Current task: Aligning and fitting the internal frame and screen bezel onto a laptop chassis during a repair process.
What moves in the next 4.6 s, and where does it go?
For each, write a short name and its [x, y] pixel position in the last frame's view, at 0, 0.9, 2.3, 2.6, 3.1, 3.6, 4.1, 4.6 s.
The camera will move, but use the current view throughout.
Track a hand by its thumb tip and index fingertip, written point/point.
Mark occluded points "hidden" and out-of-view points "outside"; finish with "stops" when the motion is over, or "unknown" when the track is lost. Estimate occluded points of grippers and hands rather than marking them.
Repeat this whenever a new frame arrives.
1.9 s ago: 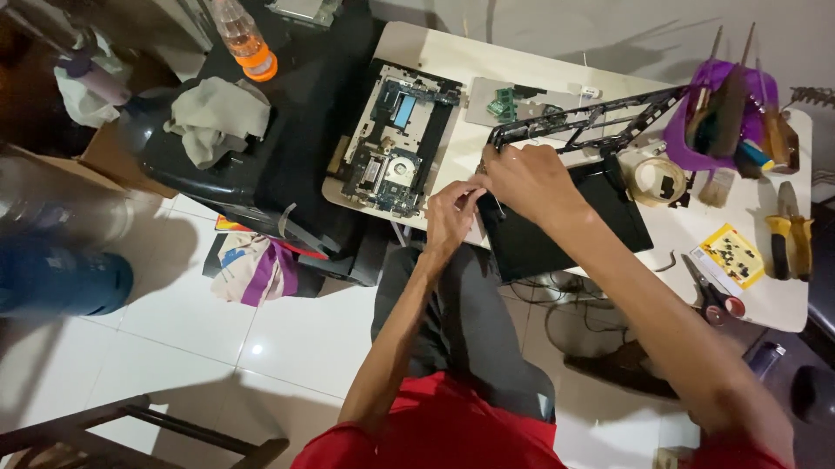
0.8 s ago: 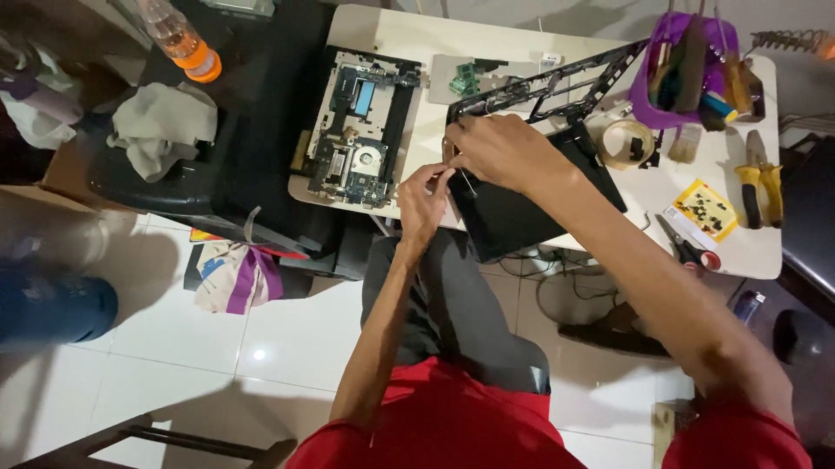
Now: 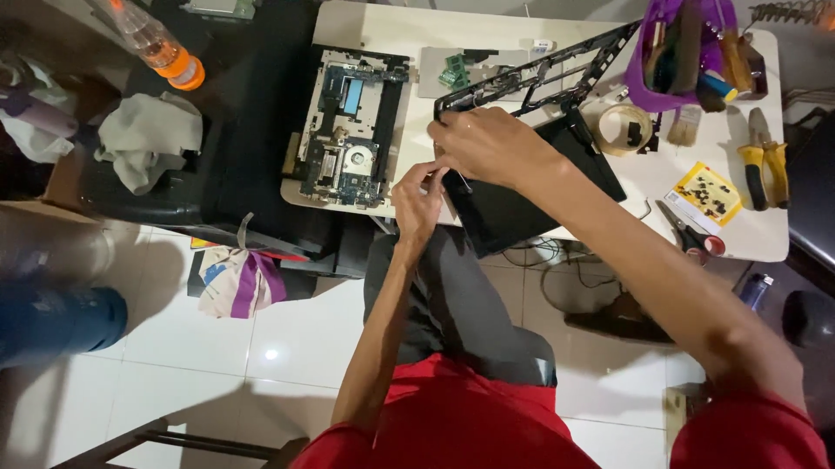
black laptop screen with hinged chassis frame: [551, 133] [539, 137] [536, 140] stops
left hand: [441, 166]/[442, 165] [441, 168]/[443, 166] [463, 240]/[459, 201] [462, 238]/[457, 199] [462, 238]/[458, 200] [461, 239]/[459, 200] [456, 238]/[460, 202] [447, 225]/[457, 205]
right hand: [444, 160]/[448, 146] [447, 156]/[456, 155] [439, 155]/[457, 149] [446, 156]/[463, 150] [456, 160]/[465, 131] [447, 158]/[455, 133] [440, 161]/[460, 166] [445, 162]/[462, 166]

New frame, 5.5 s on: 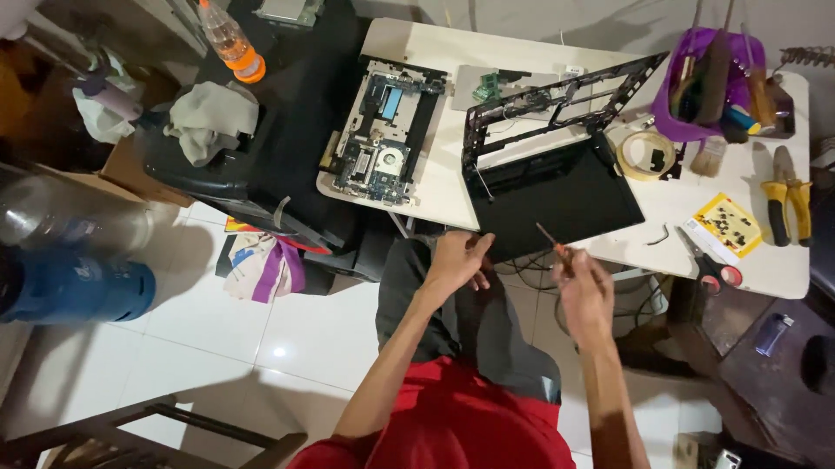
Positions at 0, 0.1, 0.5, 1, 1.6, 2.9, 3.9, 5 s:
black laptop screen with hinged chassis frame: [548, 165] [544, 166] [539, 165] [543, 170] [562, 174] [548, 174] [518, 182] [537, 186]
small orange-handled screwdriver: [558, 248] [549, 256] [569, 246] [618, 235] [707, 214] [661, 226] [649, 218] [633, 227]
left hand: [492, 238]/[490, 258] [490, 236]/[489, 257] [497, 235]/[494, 248] [492, 219]/[498, 213] [502, 211]/[508, 184] [474, 184]/[479, 190] [448, 158]/[445, 165] [487, 134]/[491, 131]
right hand: [579, 251]/[564, 257] [574, 260]/[560, 277] [564, 245]/[552, 281] [559, 240]/[585, 261] [635, 230]/[665, 259] [589, 236]/[622, 264] [630, 219]/[623, 219] [613, 224]/[622, 232]

